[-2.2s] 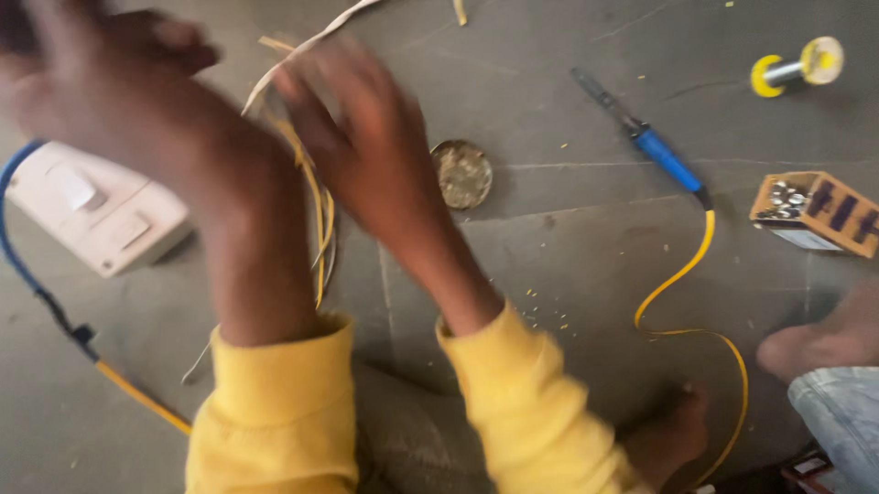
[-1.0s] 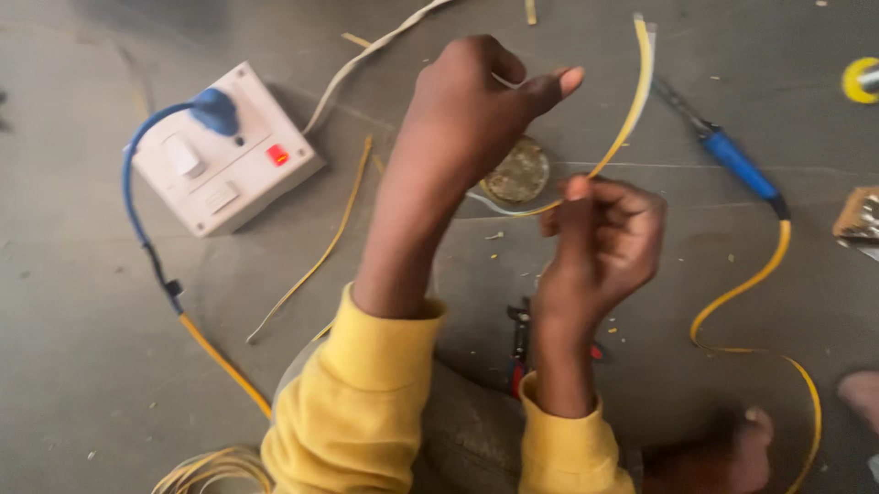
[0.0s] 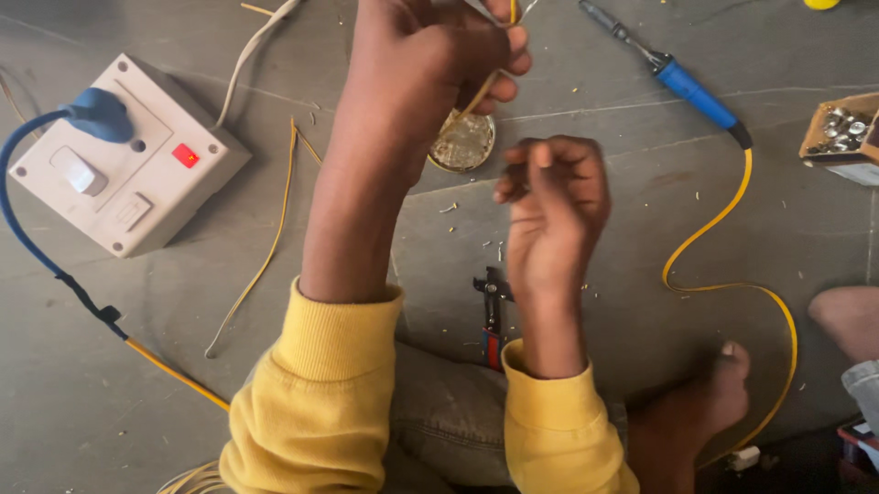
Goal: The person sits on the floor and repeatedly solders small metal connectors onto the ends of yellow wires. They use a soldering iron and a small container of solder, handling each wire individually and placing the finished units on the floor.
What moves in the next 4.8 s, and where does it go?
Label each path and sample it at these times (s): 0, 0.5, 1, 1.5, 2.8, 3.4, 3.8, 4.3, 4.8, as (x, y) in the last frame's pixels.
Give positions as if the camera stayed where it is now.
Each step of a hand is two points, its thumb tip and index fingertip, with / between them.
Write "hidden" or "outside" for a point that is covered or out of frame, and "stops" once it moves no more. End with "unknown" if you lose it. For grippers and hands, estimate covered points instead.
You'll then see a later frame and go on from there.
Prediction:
yellow and grey twin wire: (475, 100) (606, 132) (572, 105) (502, 88) (543, 108) (547, 114) (556, 109) stops
round tin of solder flux: (461, 140) (480, 131) (501, 121) (524, 109) (582, 126) (592, 137) (602, 134) (615, 132) (608, 136)
left hand: (513, 38)/(508, 19) (577, 132)/(590, 118) (546, 104)/(549, 97) (487, 92)/(469, 92) (517, 119)/(510, 122) (525, 117)/(511, 129) (535, 119)/(515, 128) (549, 123)/(527, 124) (547, 121)/(525, 127)
right hand: (545, 156)/(547, 152) (610, 170)/(635, 130) (580, 165)/(607, 133) (478, 150)/(560, 101) (531, 164)/(642, 122) (544, 179)/(655, 135) (551, 174)/(662, 134) (561, 172)/(675, 135) (552, 174)/(669, 142)

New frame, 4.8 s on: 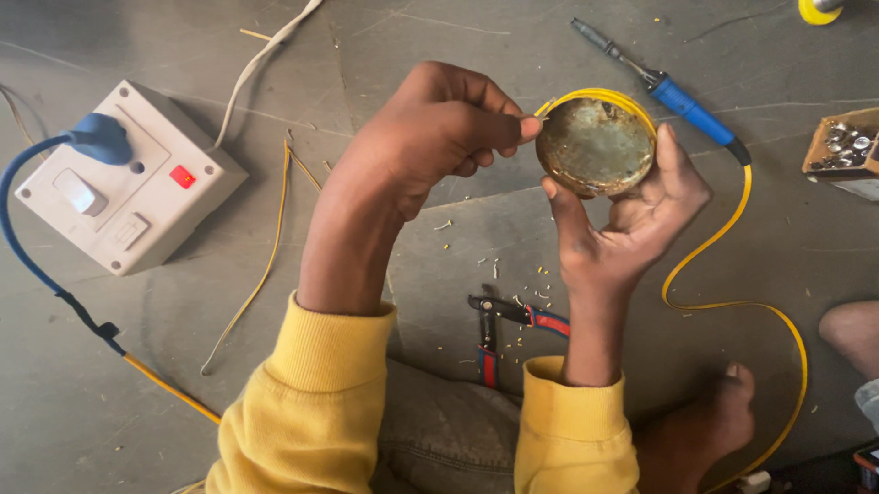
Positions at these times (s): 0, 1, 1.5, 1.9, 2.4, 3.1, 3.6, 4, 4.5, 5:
yellow and grey twin wire: (543, 111) (501, 72) (411, 118) (351, 148) (396, 168) (393, 173) (383, 175) (390, 177) stops
round tin of solder flux: (596, 143) (516, 165) (391, 248) (390, 230) stops
small cardboard box of connectors: (843, 148) (843, 148) (843, 148) (843, 148) (843, 148) (861, 206) (715, 248) (723, 235) (702, 234) (784, 256)
left hand: (532, 129)/(512, 135) (496, 89)/(485, 84) (449, 47)/(452, 51) (486, 92)/(493, 93) (536, 119)/(537, 116) (537, 115)/(535, 113) (533, 113)/(528, 108) (531, 109)/(527, 99) (536, 106)/(531, 99) (540, 110)/(537, 98)
right hand: (544, 182)/(661, 148) (491, 217)/(553, 146) (390, 298)/(408, 222) (607, 236)/(606, 235) (869, 169)/outside (782, 251)/outside (698, 287)/(761, 218) (726, 268)/(730, 192) (703, 279)/(720, 198) (735, 283)/(823, 228)

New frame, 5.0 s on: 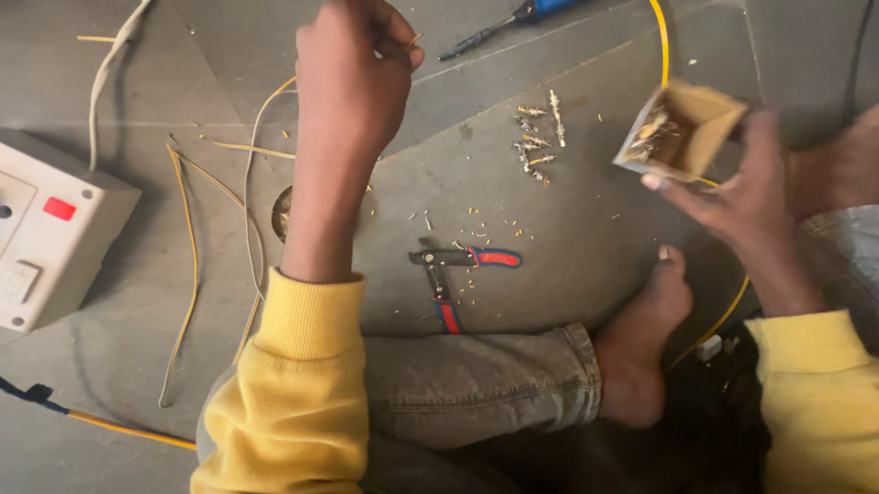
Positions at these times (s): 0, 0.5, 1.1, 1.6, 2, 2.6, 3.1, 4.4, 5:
yellow and grey twin wire: (272, 152) (311, 161) (347, 145) (365, 160) (356, 161) (367, 161) stops
small cardboard box of connectors: (679, 132) (745, 21) (737, 8) outside outside outside outside hidden hidden
blue soldering iron: (549, 5) (549, 5) (549, 5) (549, 5) (549, 5) (549, 5) (549, 5) outside outside
small metal connector: hidden hidden hidden (505, 123) (480, 131) (484, 135) stops
left hand: (406, 44)/(396, 31) (454, 144)/(459, 147) (447, 109)/(460, 104) (466, 136)/(465, 130) (446, 131)/(450, 129) (451, 126)/(454, 129) (452, 132)/(455, 130) stops
right hand: (652, 174)/(719, 94) outside/(808, 1) (545, 103)/(553, 90) (523, 119)/(522, 110) (493, 144)/(496, 130) (494, 143)/(497, 130) outside outside outside/(730, 11)

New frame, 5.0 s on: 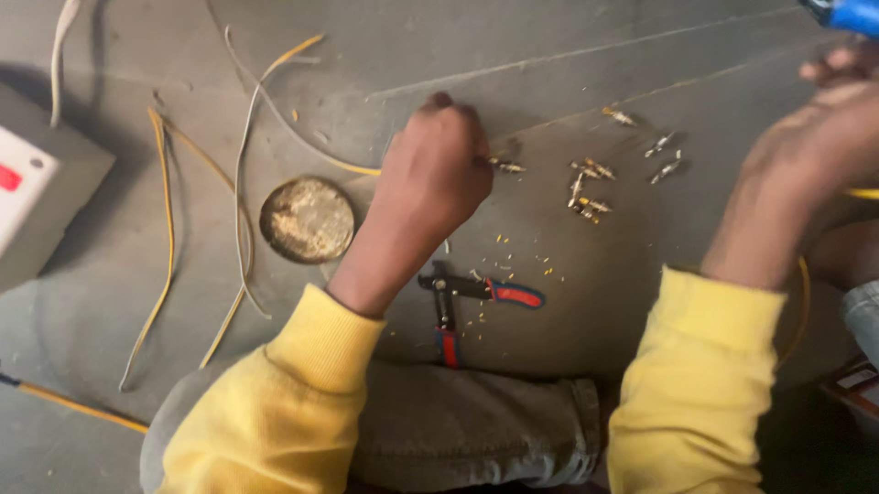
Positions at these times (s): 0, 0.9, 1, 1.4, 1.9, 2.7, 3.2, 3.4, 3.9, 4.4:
blue soldering iron: (852, 14) (609, 197) (610, 195) (584, 209) (573, 219) (577, 228) (571, 237) (570, 240) (572, 236) (567, 228)
right hand: (878, 45)/(836, 49) (712, 176)/(692, 204) (712, 176)/(699, 199) (666, 195)/(695, 204) (641, 207)/(653, 223) (635, 226)/(681, 232) (621, 231)/(686, 243) (620, 244)/(687, 252) (627, 238)/(686, 247) (626, 234)/(676, 241)

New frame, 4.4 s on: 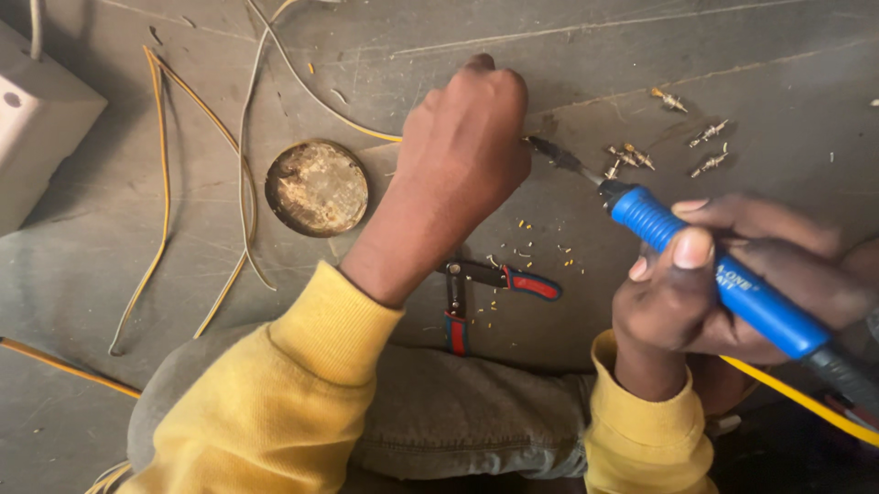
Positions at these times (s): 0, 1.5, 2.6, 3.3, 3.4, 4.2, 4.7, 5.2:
yellow and grey twin wire: (383, 136) (376, 137) (377, 137) (378, 133) (378, 135) (400, 117) stops
blue soldering iron: (665, 231) (837, 50) outside (659, 91) (652, 91) (659, 91) (850, 242) (706, 260)
left hand: (495, 137)/(496, 122) (488, 130)/(491, 128) (490, 133)/(491, 125) (509, 129)/(503, 111) (503, 130)/(502, 113) (511, 129)/(513, 130) (503, 139)/(511, 133) (508, 142)/(514, 129)
right hand: (702, 236)/(749, 246) (838, 106)/(865, 103) outside/(878, 152) (558, 154)/(562, 142) (558, 156)/(562, 145) (557, 153)/(572, 139) (849, 292)/(841, 272) (799, 280)/(742, 260)

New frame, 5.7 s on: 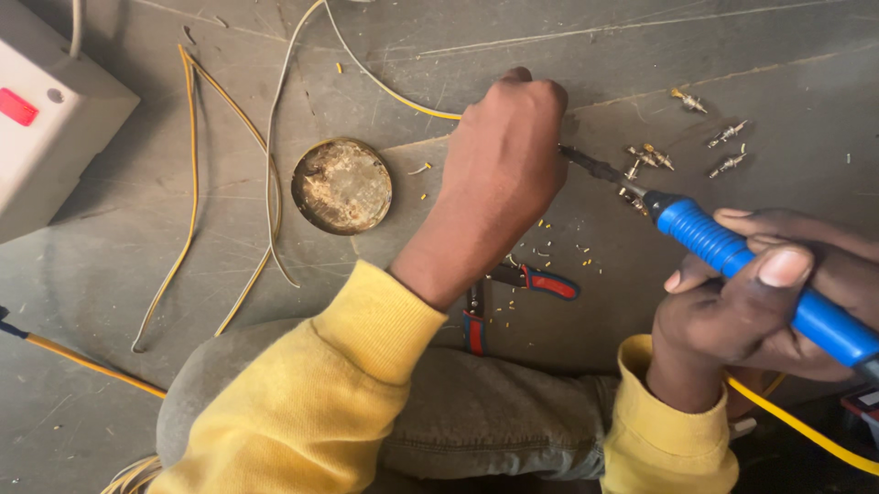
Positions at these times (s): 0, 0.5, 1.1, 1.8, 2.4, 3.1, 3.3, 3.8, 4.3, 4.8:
blue soldering iron: (714, 243) (695, 255) (716, 272) (653, 273) (676, 262) (746, 243) (734, 244) (699, 253) (857, 169) (820, 90)
right hand: (794, 260)/(753, 249) (749, 275)/(707, 257) (769, 303)/(741, 267) (670, 300)/(660, 313) (710, 276)/(673, 283) (791, 252)/(738, 239) (798, 252)/(737, 242) (728, 194)/(695, 196) (857, 255)/(849, 212) (810, 130)/(843, 108)

